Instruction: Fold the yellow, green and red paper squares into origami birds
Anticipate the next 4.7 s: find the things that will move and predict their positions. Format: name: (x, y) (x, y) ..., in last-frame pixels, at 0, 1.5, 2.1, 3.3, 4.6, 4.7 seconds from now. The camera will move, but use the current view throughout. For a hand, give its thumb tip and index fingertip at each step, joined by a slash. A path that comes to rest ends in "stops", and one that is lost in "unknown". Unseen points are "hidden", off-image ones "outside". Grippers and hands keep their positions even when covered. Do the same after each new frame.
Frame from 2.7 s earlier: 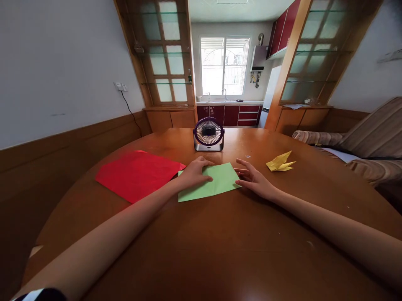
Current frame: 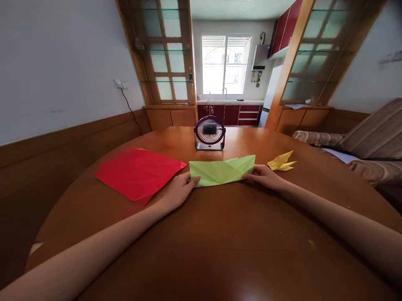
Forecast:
left hand: (202, 177)/(203, 180) (221, 177)/(220, 168) (221, 183)/(220, 172) (196, 187)/(196, 173) (195, 185)/(192, 159) (195, 183)/(191, 156)
right hand: (245, 177)/(240, 176) (241, 172)/(237, 168) (232, 191)/(221, 184) (236, 194)/(227, 190) (246, 184)/(245, 185) (244, 185)/(242, 183)

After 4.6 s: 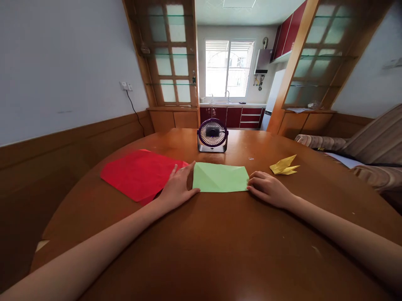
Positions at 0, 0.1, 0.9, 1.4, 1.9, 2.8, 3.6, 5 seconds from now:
green paper square: (220, 178) (220, 178) (221, 183) (222, 181) (217, 185) (220, 186) (217, 181) (218, 180)
left hand: (198, 187)/(196, 161) (198, 185)/(194, 158) (205, 209)/(218, 195) (212, 206)/(218, 199) (211, 198)/(216, 193) (215, 221)/(223, 206) (213, 199)/(213, 204) (215, 202)/(217, 198)
right hand: (249, 188)/(248, 188) (247, 188)/(245, 186) (243, 175)/(245, 159) (257, 168)/(250, 157) (234, 200)/(222, 189) (239, 206)/(227, 194) (241, 201)/(238, 204) (236, 191)/(225, 190)

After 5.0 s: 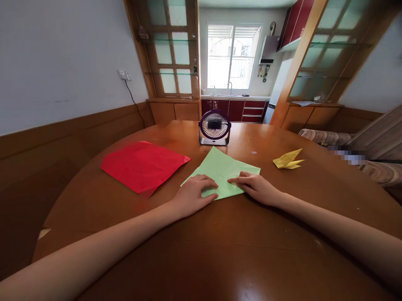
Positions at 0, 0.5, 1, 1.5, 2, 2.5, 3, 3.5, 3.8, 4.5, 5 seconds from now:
green paper square: (220, 173) (221, 173) (221, 174) (221, 174) (218, 169) (226, 158) (218, 173) (237, 191) (231, 211) (237, 204) (240, 196)
left hand: (217, 195)/(219, 190) (216, 196)/(223, 192) (216, 197)/(223, 193) (214, 197)/(221, 193) (213, 190)/(215, 192) (208, 170)/(205, 171) (208, 171)/(206, 161) (211, 172)/(209, 171) (223, 186)/(221, 190) (224, 183)/(219, 186) (218, 178)/(207, 184)
right hand: (239, 184)/(227, 182) (239, 184)/(226, 181) (239, 184)/(226, 181) (239, 184)/(226, 182) (240, 177)/(236, 163) (245, 178)/(241, 159) (247, 168)/(245, 166) (247, 167)/(247, 167) (237, 182)/(239, 183) (243, 177)/(245, 178) (245, 173)/(246, 175)

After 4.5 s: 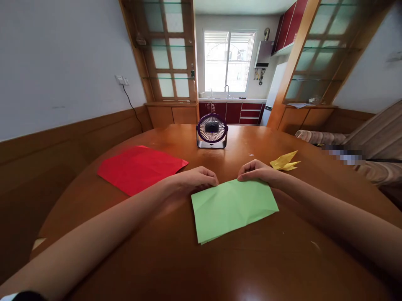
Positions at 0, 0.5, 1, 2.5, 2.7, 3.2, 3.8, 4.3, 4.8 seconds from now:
green paper square: (233, 207) (237, 199) (228, 199) (229, 197) stops
left hand: (220, 187)/(216, 190) (214, 182)/(204, 188) (206, 186)/(211, 187) (215, 236)/(230, 208) (214, 240)/(230, 211) (217, 204)/(223, 198) (216, 208)/(223, 198) (211, 223)/(222, 198) (214, 203)/(215, 204)
right hand: (239, 180)/(241, 181) (241, 176)/(243, 178) (227, 197)/(219, 183) (234, 207)/(224, 178) (237, 201)/(230, 174) (236, 199)/(228, 174) (233, 196)/(222, 177) (239, 183)/(233, 166) (237, 209)/(225, 196)

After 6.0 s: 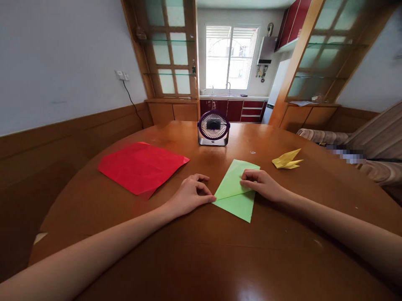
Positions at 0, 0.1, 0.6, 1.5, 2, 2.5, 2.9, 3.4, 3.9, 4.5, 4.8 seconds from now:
left hand: (216, 199)/(212, 199) (215, 198)/(211, 199) (214, 199)/(211, 198) (213, 201)/(226, 200) (213, 201)/(224, 201) (214, 201)/(224, 201) (215, 201)/(217, 192) (214, 196)/(218, 196) (216, 201)/(219, 194) (216, 199)/(229, 197) (220, 194)/(227, 194)
right hand: (240, 182)/(248, 188) (238, 180)/(244, 186) (236, 182)/(238, 184) (237, 183)/(229, 183) stops

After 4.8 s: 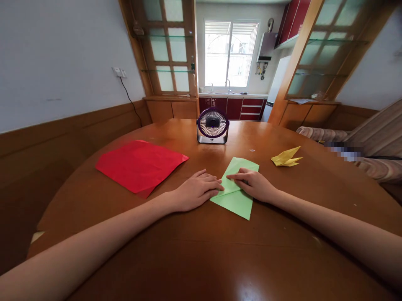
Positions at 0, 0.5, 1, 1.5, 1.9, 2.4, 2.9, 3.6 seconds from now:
left hand: (219, 191)/(225, 191) (224, 193)/(224, 189) (224, 195)/(224, 189) (223, 202)/(226, 189) (222, 203)/(225, 189) (228, 195)/(224, 189) (242, 193)/(227, 180) (219, 200)/(221, 181)
right hand: (235, 180)/(226, 178) (235, 180)/(226, 179) (237, 180)/(228, 178) (235, 204)/(222, 199) (242, 200)/(232, 197) (258, 191)/(256, 195) (259, 189)/(259, 197) (265, 180)/(262, 188)

